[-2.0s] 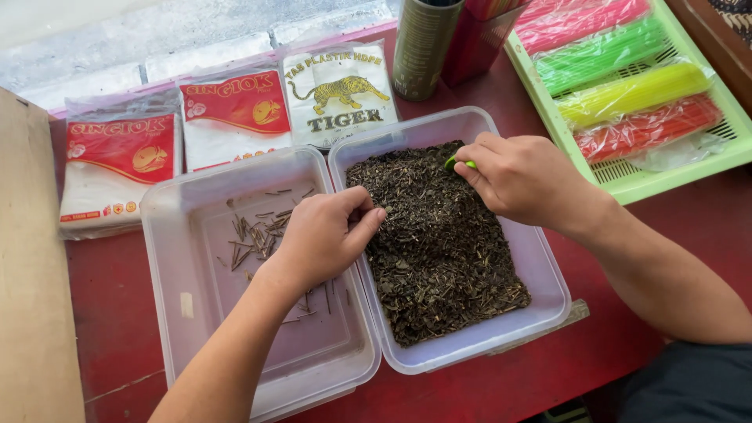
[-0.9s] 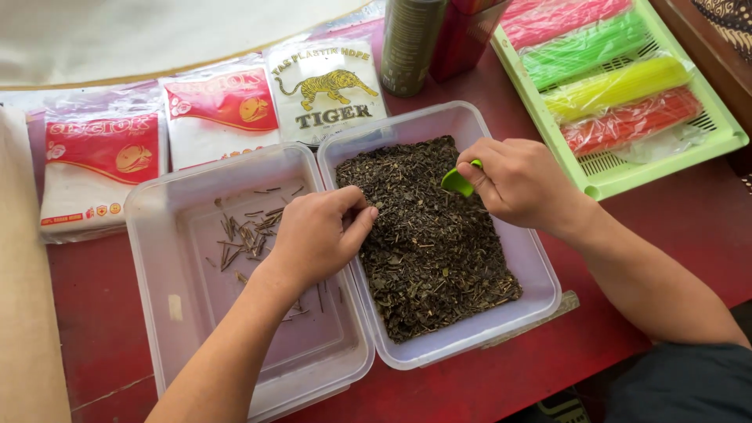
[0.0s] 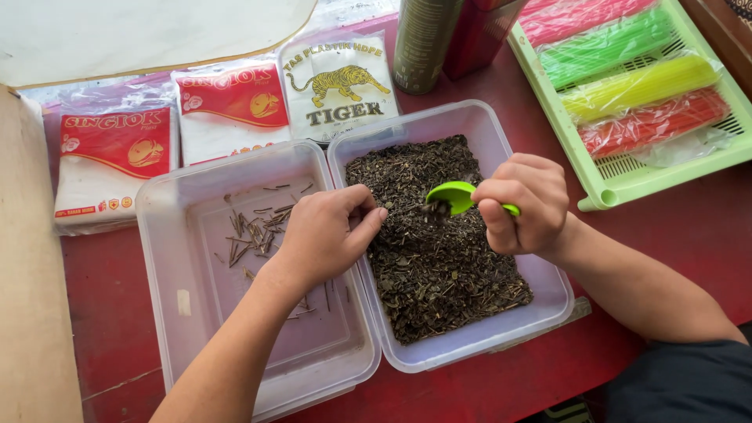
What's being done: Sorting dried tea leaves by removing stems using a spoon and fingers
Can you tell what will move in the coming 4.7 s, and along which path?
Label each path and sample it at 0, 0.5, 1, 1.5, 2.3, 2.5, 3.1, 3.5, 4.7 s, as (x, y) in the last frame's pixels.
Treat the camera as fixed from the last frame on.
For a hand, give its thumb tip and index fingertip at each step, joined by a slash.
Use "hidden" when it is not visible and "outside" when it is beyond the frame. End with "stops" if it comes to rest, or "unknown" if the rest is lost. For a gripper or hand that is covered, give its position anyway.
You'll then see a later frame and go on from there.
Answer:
green plastic spoon: (464, 197) (446, 182) (434, 193) (442, 186) (430, 190) (428, 192) (438, 180) stops
left hand: (382, 214)/(369, 218) (380, 216)/(370, 217) (384, 218)/(372, 218) (385, 214)/(373, 219) (395, 229)/(387, 223) (390, 228)/(384, 223) (378, 224)/(382, 218) (372, 224)/(378, 216) (371, 224)/(376, 218)
right hand: (483, 206)/(472, 198) (478, 211)/(458, 188) (464, 208)/(442, 197) (478, 158)/(460, 171) (466, 167)/(450, 175) (465, 168)/(450, 177) (473, 208)/(456, 192) (483, 210)/(462, 187) (475, 197)/(461, 183)

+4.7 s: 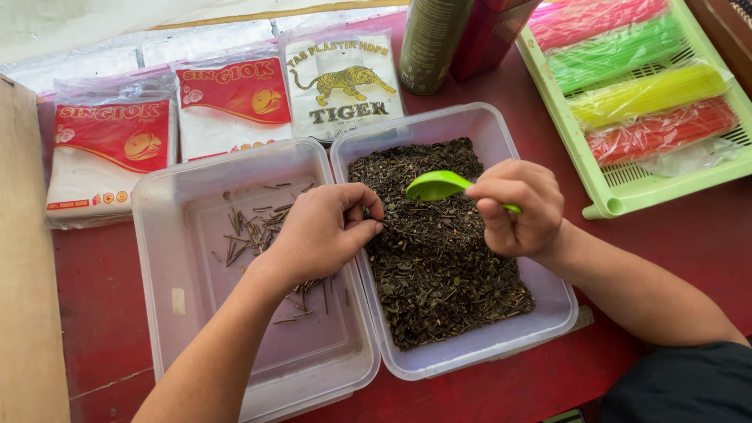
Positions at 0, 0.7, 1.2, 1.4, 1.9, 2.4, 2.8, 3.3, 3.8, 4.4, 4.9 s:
green plastic spoon: (450, 184) (455, 175) (455, 183) (458, 179) (445, 187) (431, 197) (433, 198) (436, 198) stops
left hand: (373, 227)/(378, 221) (372, 229)/(377, 223) (371, 230)/(378, 223) (372, 229)/(377, 223) (373, 228)/(378, 222) (372, 228)/(378, 223) (376, 225)/(379, 219) (377, 223)/(379, 220) (378, 221)/(380, 218) (379, 219)/(379, 219) (377, 207)/(380, 217)
right hand: (482, 203)/(467, 188) (486, 154)/(471, 163) (493, 166)/(474, 173) (505, 166)/(481, 171) (484, 197)/(468, 189) (468, 207)/(451, 200) (470, 207)/(453, 200) (473, 205)/(454, 196) (477, 206)/(458, 197) (478, 204)/(460, 194) (482, 201)/(463, 192)

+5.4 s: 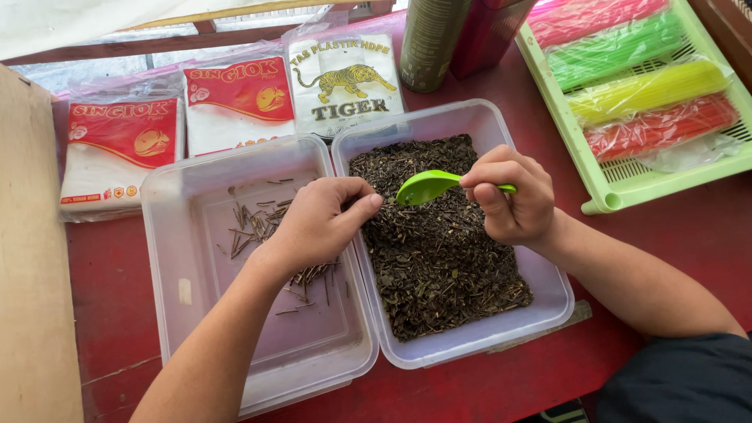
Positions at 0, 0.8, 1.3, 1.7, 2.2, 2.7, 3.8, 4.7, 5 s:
green plastic spoon: (441, 183) (444, 183) (446, 182) (451, 182) (442, 195) (477, 182) (479, 193) (470, 199) (461, 199)
left hand: (376, 196)/(380, 209) (350, 231)/(352, 236) (280, 259)/(281, 271) (380, 209)/(367, 216) (385, 204)/(373, 210) stops
right hand: (481, 188)/(464, 182) (483, 185)/(464, 178) (488, 182)/(468, 176) (489, 187)/(470, 176) (457, 197)/(451, 188) (510, 167)/(489, 170) (494, 168)/(487, 181) (478, 172)/(473, 185) (487, 202)/(470, 197)

